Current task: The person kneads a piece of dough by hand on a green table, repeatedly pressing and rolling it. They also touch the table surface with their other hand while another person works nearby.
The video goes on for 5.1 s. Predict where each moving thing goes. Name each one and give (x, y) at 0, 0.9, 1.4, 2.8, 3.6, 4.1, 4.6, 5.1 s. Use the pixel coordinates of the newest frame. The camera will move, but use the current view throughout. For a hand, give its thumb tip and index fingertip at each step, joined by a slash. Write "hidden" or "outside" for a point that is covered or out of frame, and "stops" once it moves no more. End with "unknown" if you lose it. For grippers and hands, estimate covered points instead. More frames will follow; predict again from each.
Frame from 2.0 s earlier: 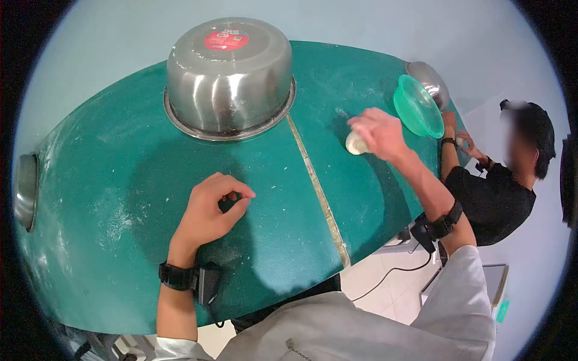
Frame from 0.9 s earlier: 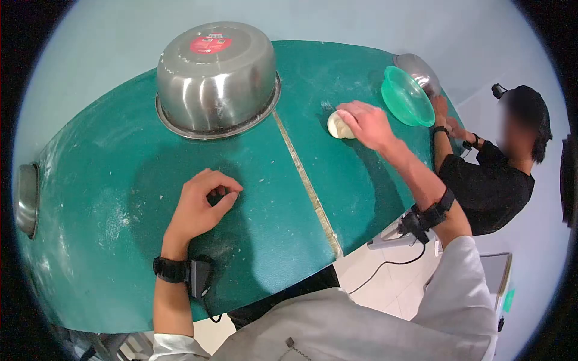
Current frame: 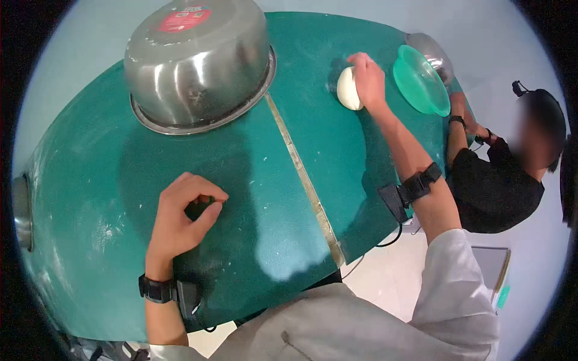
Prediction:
white dough ball: (351, 88) (348, 113) (345, 131) (336, 127) (325, 107) (336, 118) (323, 122) (342, 101)
right hand: (359, 57)/(351, 63) (320, 184)/(329, 179) (339, 85)/(334, 88) (343, 101)/(328, 99) (298, 70)/(307, 80) (334, 95)/(328, 88) (289, 103)/(302, 106) (351, 70)/(341, 71)

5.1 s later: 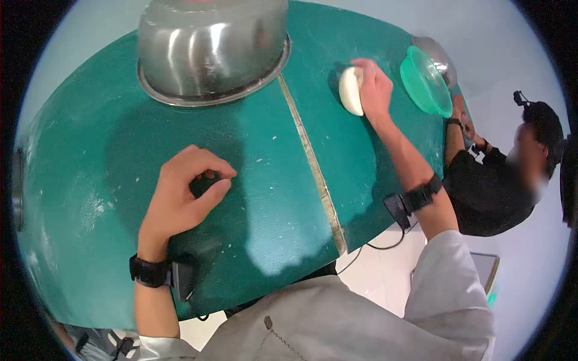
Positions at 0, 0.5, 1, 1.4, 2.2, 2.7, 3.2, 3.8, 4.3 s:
white dough ball: (352, 91) (347, 108) (339, 86) (356, 107) (346, 85) (359, 105) (364, 115) (371, 120) (373, 124)
right hand: (364, 62)/(353, 63) (341, 112)/(337, 82) (335, 49)/(326, 41) (369, 88)/(357, 88) (341, 43)/(346, 54) (370, 85)/(356, 82) (354, 126)/(369, 98) (359, 125)/(369, 102) (387, 114)/(369, 101)

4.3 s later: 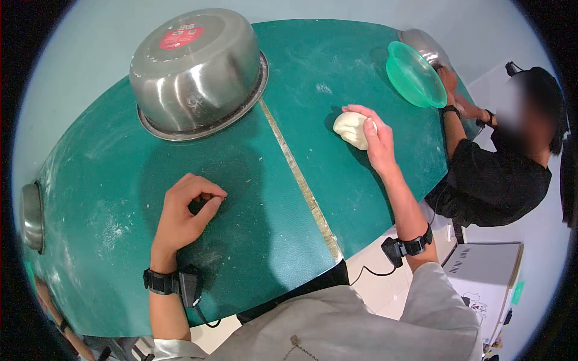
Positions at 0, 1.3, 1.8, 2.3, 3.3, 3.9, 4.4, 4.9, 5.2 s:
white dough ball: (354, 130) (346, 138) (363, 145) (347, 150) (343, 154) (329, 122) (351, 140) (317, 141) (320, 119)
right hand: (365, 117)/(348, 108) (331, 152)/(339, 116) (366, 134)/(362, 114) (372, 129)/(344, 118) (323, 111)/(335, 125) (306, 88)/(315, 94) (368, 111)/(349, 117) (282, 108)/(294, 117) (300, 75)/(302, 89)

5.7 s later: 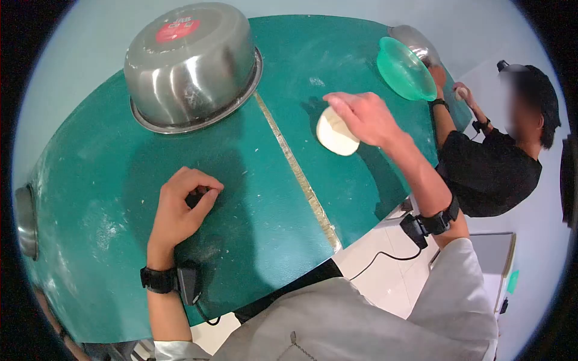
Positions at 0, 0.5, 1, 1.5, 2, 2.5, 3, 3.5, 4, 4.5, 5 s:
white dough ball: (339, 131) (320, 120) (336, 119) (327, 125) (325, 103) (342, 121) (323, 96) (328, 106) (329, 95) (330, 85) (351, 122)
right hand: (332, 100)/(327, 102) (289, 87)/(295, 90) (339, 96)/(330, 89) (309, 97)/(315, 105) (305, 58)/(314, 70) (347, 85)/(323, 107) (315, 56)/(318, 70) (332, 72)/(311, 74) (296, 96)/(305, 100) (331, 44)/(327, 55) (350, 83)/(349, 97)

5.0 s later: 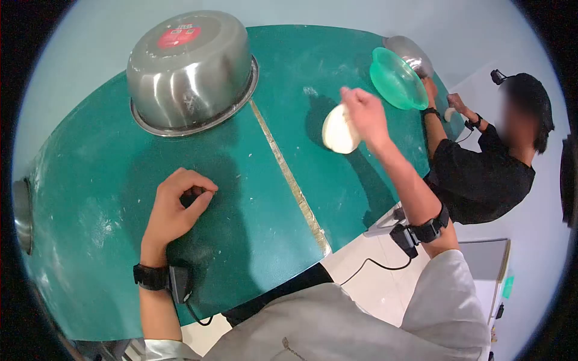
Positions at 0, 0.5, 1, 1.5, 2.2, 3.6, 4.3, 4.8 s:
white dough ball: (341, 129) (319, 146) (327, 114) (349, 134) (321, 106) (325, 109) (339, 164) (320, 158)
right hand: (341, 92)/(340, 106) (315, 126)/(315, 137) (319, 71)/(315, 87) (360, 89)/(342, 112) (304, 62)/(306, 84) (304, 71)/(306, 87) (336, 139)/(334, 145) (284, 135)/(306, 139)

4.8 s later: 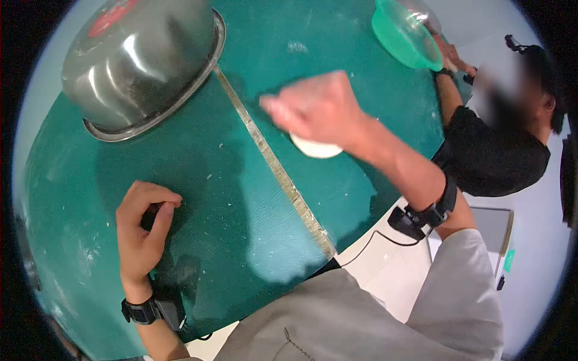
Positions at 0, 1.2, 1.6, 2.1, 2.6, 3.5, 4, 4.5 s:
white dough ball: (317, 141) (345, 125) (312, 130) (320, 108) (304, 140) (331, 93) (311, 148) (320, 88)
right hand: (263, 112)/(295, 114) (339, 68)/(326, 87) (262, 98)/(280, 100) (304, 59)/(289, 72) (279, 143)/(280, 122) (335, 71)/(328, 59) (285, 139)/(289, 144) (309, 14)/(296, 31)

